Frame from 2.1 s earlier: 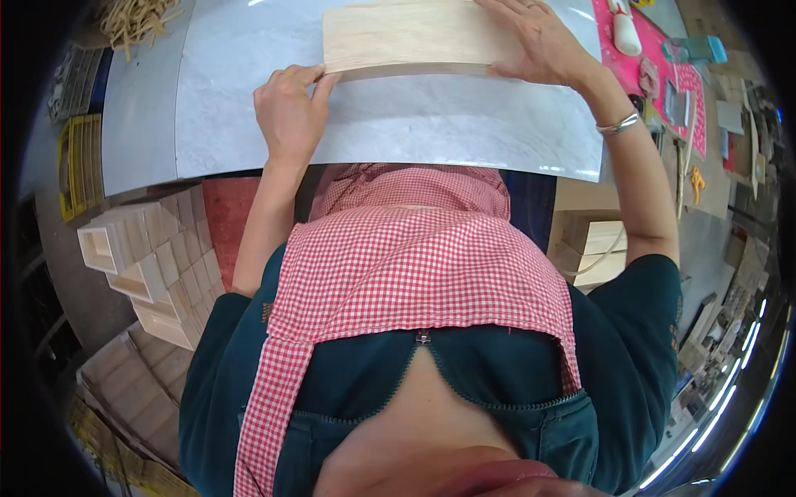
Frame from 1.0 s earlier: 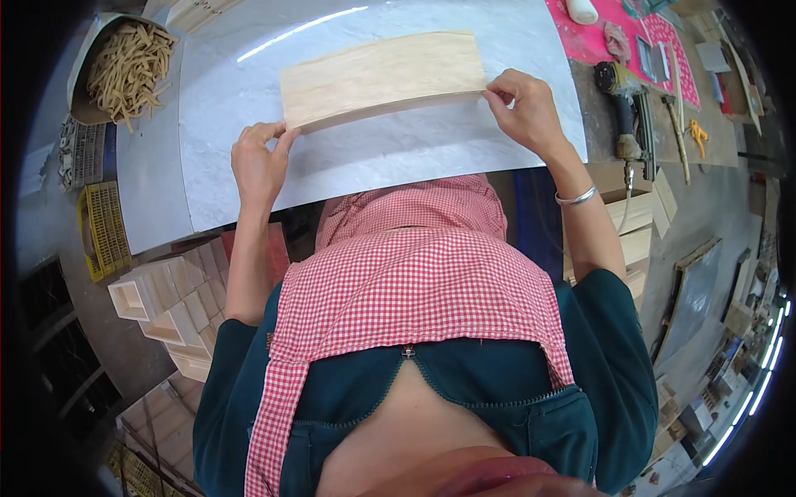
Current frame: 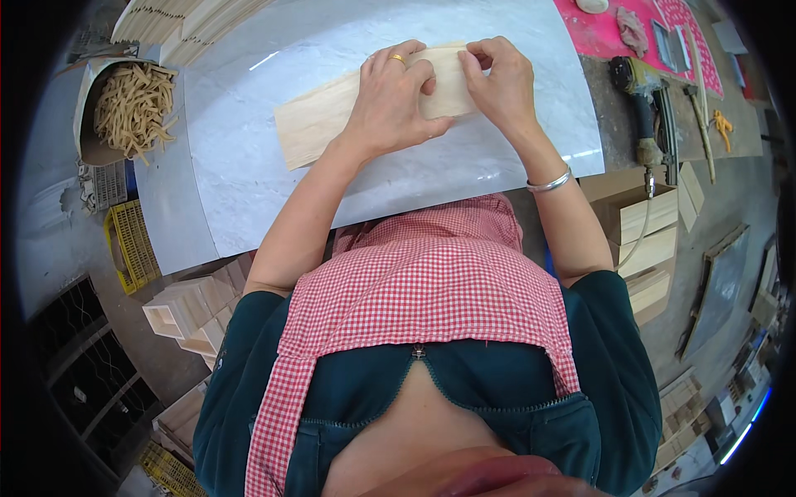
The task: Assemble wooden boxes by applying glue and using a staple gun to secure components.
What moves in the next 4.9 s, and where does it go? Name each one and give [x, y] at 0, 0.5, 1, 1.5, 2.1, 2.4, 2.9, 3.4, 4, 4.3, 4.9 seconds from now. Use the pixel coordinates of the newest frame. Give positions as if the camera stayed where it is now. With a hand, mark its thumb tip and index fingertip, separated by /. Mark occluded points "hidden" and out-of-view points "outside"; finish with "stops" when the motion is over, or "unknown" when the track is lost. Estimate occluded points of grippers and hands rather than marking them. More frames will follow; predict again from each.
yellow pneumatic staple gun: [644, 106] [644, 106] [644, 106] [644, 106] [642, 98] [646, 86] [529, 147] [523, 139] [506, 102] [492, 105] [470, 52]
left hand: [440, 119]/[422, 97] [439, 118]/[421, 96] [446, 118]/[419, 97] [449, 114]/[420, 97] [459, 113]/[431, 90] [465, 112]/[438, 93] [476, 116]/[453, 100] [473, 113]/[447, 95] [463, 116]/[446, 97] [460, 115]/[444, 94] [459, 109]/[445, 81]
right hand: [466, 58]/[468, 56] [473, 60]/[476, 61] [491, 109]/[494, 109] [497, 111]/[494, 111] [639, 109]/[656, 103] [637, 97]/[650, 111] [551, 148]/[568, 169] [543, 148]/[560, 167] [532, 114]/[551, 131] [522, 117]/[542, 137] [511, 65]/[538, 82]

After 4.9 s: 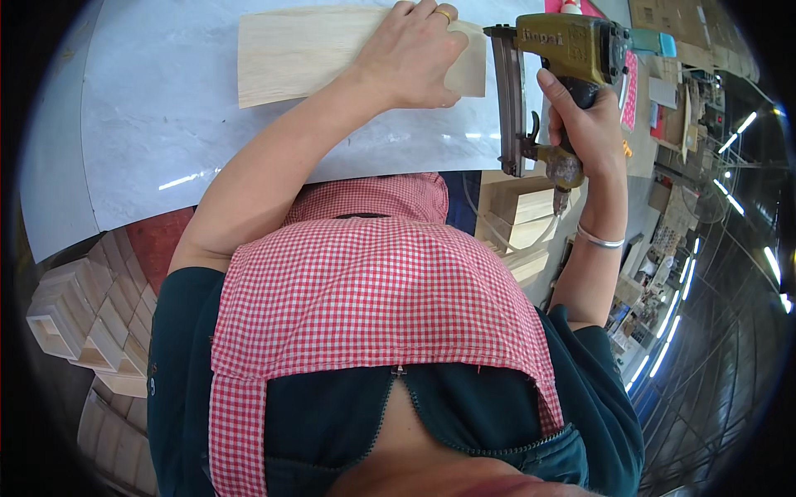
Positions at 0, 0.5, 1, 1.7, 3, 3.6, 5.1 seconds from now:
light wooden box: [361, 53] [360, 54] [359, 50] [418, 48] [407, 39] [396, 25] [395, 41]
yellow pneumatic staple gun: [565, 75] [564, 54] [585, 103] [547, 122] [436, 132] [413, 89] [420, 3]
left hand: [457, 87]/[450, 54] [460, 85]/[451, 51] [328, 101]/[318, 41] [364, 90]/[350, 57] [344, 96]/[330, 53] [353, 93]/[334, 47] [359, 70]/[309, 56]
right hand: [541, 78]/[550, 99] [543, 60]/[560, 87] [562, 108]/[570, 132] [524, 132]/[532, 141] [425, 160]/[440, 147] [414, 121]/[433, 109] [423, 23]/[459, 45]

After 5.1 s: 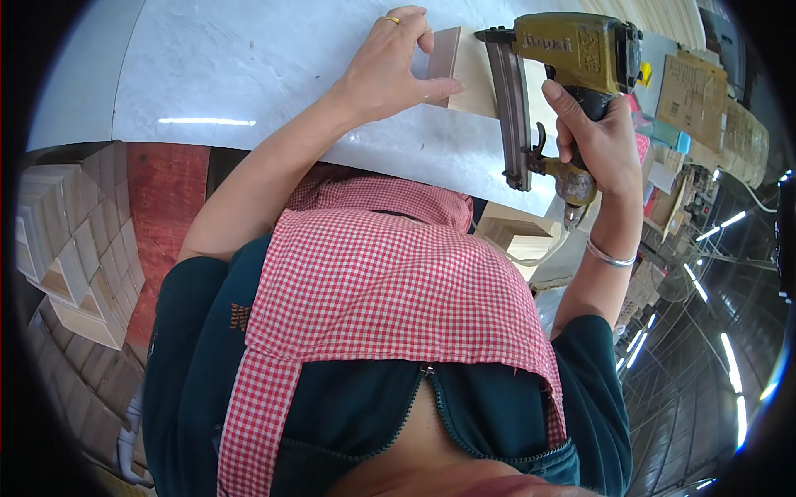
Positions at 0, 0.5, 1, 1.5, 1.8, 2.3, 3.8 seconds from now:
light wooden box: [500, 80] [512, 83] [509, 86] [508, 87] [508, 87] [509, 87] [138, 64]
yellow pneumatic staple gun: [570, 81] [610, 107] [607, 110] [608, 109] [609, 110] [610, 113] [588, 202]
left hand: [456, 88]/[421, 56] [465, 74]/[442, 33] [486, 103]/[502, 78] [488, 100]/[506, 74] [489, 100]/[506, 74] [489, 101]/[506, 75] [125, 141]/[115, 98]
right hand: [545, 85]/[554, 109] [598, 109]/[601, 135] [597, 116]/[604, 139] [598, 113]/[603, 133] [599, 115]/[602, 132] [602, 116]/[600, 135] [588, 179]/[592, 184]

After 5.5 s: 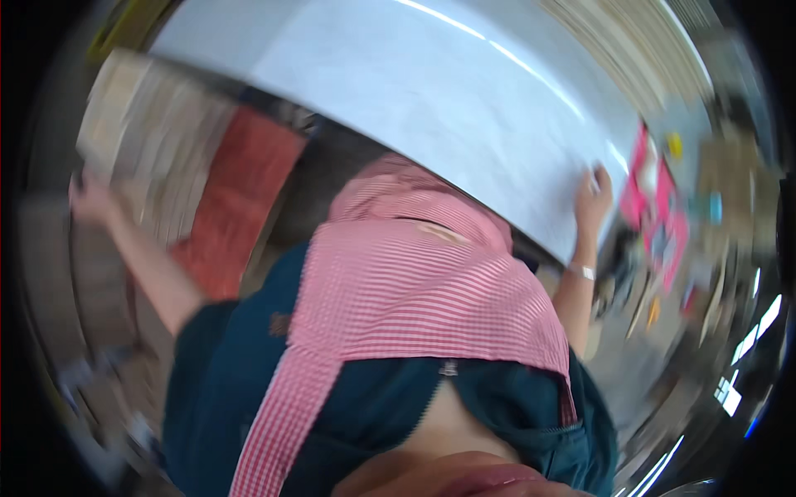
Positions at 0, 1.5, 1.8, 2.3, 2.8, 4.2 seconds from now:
bunch of long grooved wooden boards: hidden outside outside outside [558, 29] [503, 79]
left hand: [94, 166]/[85, 166] [250, 86]/[237, 72] [268, 85]/[260, 65] [408, 32]/[407, 11] outside [415, 31]/[432, 10]
right hand: [588, 173]/[596, 167] [660, 138]/[656, 144] [662, 112]/[655, 126] [669, 111]/[659, 125] [665, 152]/[649, 160] [595, 169]/[606, 149]

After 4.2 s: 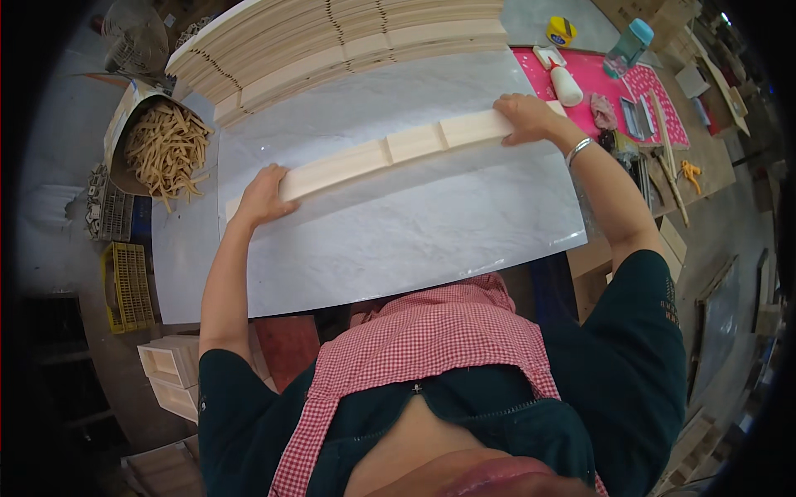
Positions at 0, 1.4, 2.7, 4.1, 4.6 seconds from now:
bunch of long grooved wooden boards: [392, 149] [412, 175] [427, 182] [406, 185] [404, 189]
left hand: [293, 204]/[287, 177] [318, 270]/[305, 240] [290, 277]/[251, 262] [256, 244]/[257, 217] [267, 261]/[266, 238]
right hand: [511, 139]/[502, 113] [538, 208]/[538, 178] [585, 195]/[590, 183] [596, 187]/[600, 177] [596, 186]/[601, 177]

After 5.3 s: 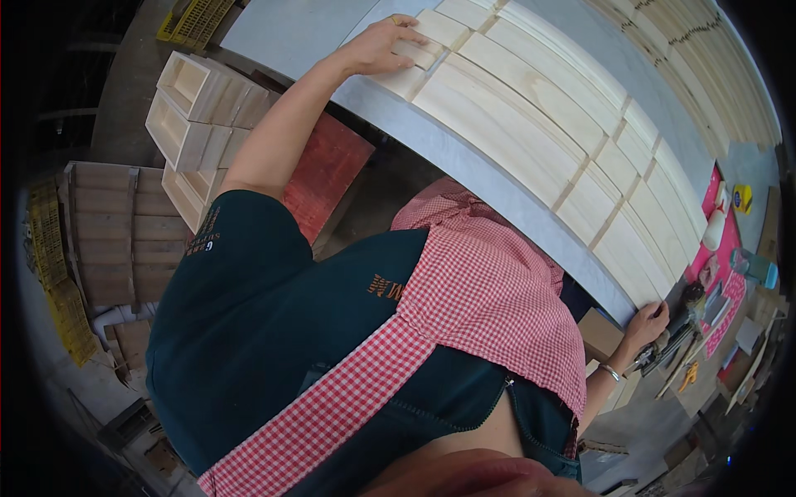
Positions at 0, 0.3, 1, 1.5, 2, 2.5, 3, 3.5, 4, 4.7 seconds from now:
bunch of long grooved wooden boards: [566, 139] [567, 141] [564, 156] [593, 165] [573, 148] [577, 150] [583, 150] [577, 147] stops
left hand: [405, 60]/[422, 42] [411, 64]/[426, 47] [389, 98]/[395, 46] [373, 85]/[380, 46] [395, 49]/[395, 26] [395, 45]/[398, 25] [398, 31]/[397, 14] [432, 16]/[420, 2] [433, 17]/[419, 4] [447, 2]/outside
right hand: [656, 304]/[662, 302] [656, 305]/[662, 303] [651, 306]/[659, 303] [650, 303]/[658, 300] [669, 280]/[671, 279] [669, 280]/[672, 281] [676, 276]/[678, 278] [683, 262]/[683, 263] [683, 260]/[684, 259] [691, 238]/[693, 240]

